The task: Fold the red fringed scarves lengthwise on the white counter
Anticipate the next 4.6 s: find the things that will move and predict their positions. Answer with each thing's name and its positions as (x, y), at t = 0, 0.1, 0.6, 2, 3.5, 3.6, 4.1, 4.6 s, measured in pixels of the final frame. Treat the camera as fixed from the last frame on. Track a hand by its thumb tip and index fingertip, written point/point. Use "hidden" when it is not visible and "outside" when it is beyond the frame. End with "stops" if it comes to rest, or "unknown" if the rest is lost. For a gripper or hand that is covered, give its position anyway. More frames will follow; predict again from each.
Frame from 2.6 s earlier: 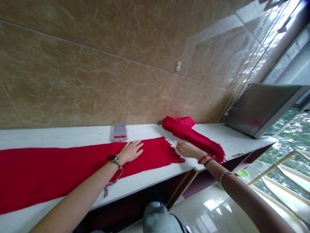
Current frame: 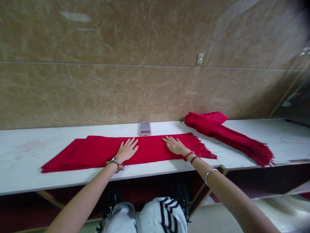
right hand: (167, 145)/(163, 139) (176, 144)/(171, 138) (147, 144)/(146, 137) (181, 137)/(178, 135) (170, 149)/(167, 142) (177, 147)/(173, 141) (189, 135)/(186, 130) (137, 150)/(135, 142)

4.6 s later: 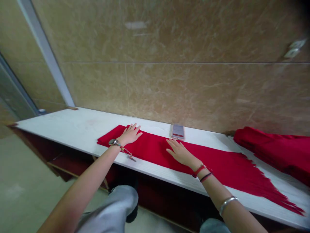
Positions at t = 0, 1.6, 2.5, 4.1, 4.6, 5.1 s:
red fringed scarf: (159, 150) (146, 148) (146, 148) (154, 153) (147, 149) (147, 148)
left hand: (141, 133)/(139, 126) (86, 127)/(88, 129) (69, 129)/(74, 121) (84, 124)/(83, 123) (97, 131)/(94, 127) (92, 134)/(92, 131)
right hand: (167, 150)/(166, 141) (168, 156)/(165, 147) (169, 156)/(166, 148) unknown

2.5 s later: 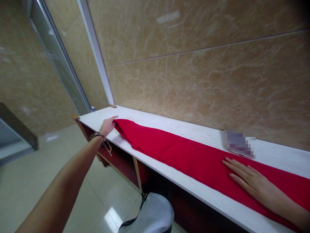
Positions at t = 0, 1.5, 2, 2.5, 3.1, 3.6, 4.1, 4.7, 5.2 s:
left hand: (114, 124)/(117, 117) (124, 120)/(123, 119) (134, 128)/(132, 124) (131, 131)/(131, 128) (140, 133)/(142, 130) (140, 141)/(147, 137) (124, 142)/(135, 139) (140, 148)/(149, 145) (135, 147)/(144, 147)

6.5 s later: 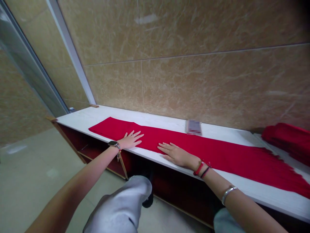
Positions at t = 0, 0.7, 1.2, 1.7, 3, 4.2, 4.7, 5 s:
red fringed scarf: (167, 142) (170, 142) (171, 142) (170, 142) (174, 140) stops
left hand: (141, 142)/(144, 135) (162, 148)/(165, 141) (171, 144)/(173, 137) (171, 144)/(171, 137) (193, 157)/(198, 154) (196, 158)/(203, 156) (191, 153)/(205, 157) (189, 158)/(202, 159)
right hand: (162, 157)/(157, 148) (181, 161)/(173, 153) (190, 153)/(187, 143) (204, 156)/(201, 143) (229, 170)/(209, 153) (242, 171)/(219, 161) (239, 169)/(233, 172) unknown

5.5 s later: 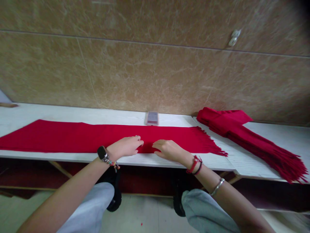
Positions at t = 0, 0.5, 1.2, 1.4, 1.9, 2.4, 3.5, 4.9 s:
left hand: (136, 149)/(141, 147) (133, 148)/(139, 148) (135, 153)/(138, 153) (133, 152)/(137, 153) (132, 154)/(137, 154) (133, 150)/(137, 149) (127, 155)/(130, 159) (140, 139)/(134, 130)
right hand: (155, 151)/(153, 150) (150, 151)/(150, 153) (150, 155)/(148, 155) (148, 153)/(145, 153) (148, 154)/(146, 156) (149, 150)/(146, 152) (151, 156)/(148, 158) (162, 141)/(161, 135)

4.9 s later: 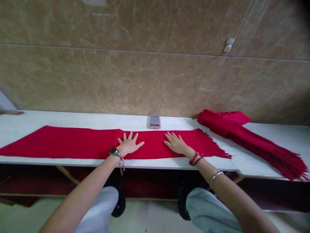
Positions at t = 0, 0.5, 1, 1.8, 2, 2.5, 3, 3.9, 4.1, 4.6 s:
right hand: (165, 143)/(164, 138) (154, 139)/(154, 131) (190, 134)/(190, 129) (199, 138)/(196, 135) (193, 135)/(191, 130) (205, 150)/(198, 147) (207, 148)/(202, 151) (215, 151)/(211, 156) (214, 155)/(209, 158) (213, 156)/(204, 153)

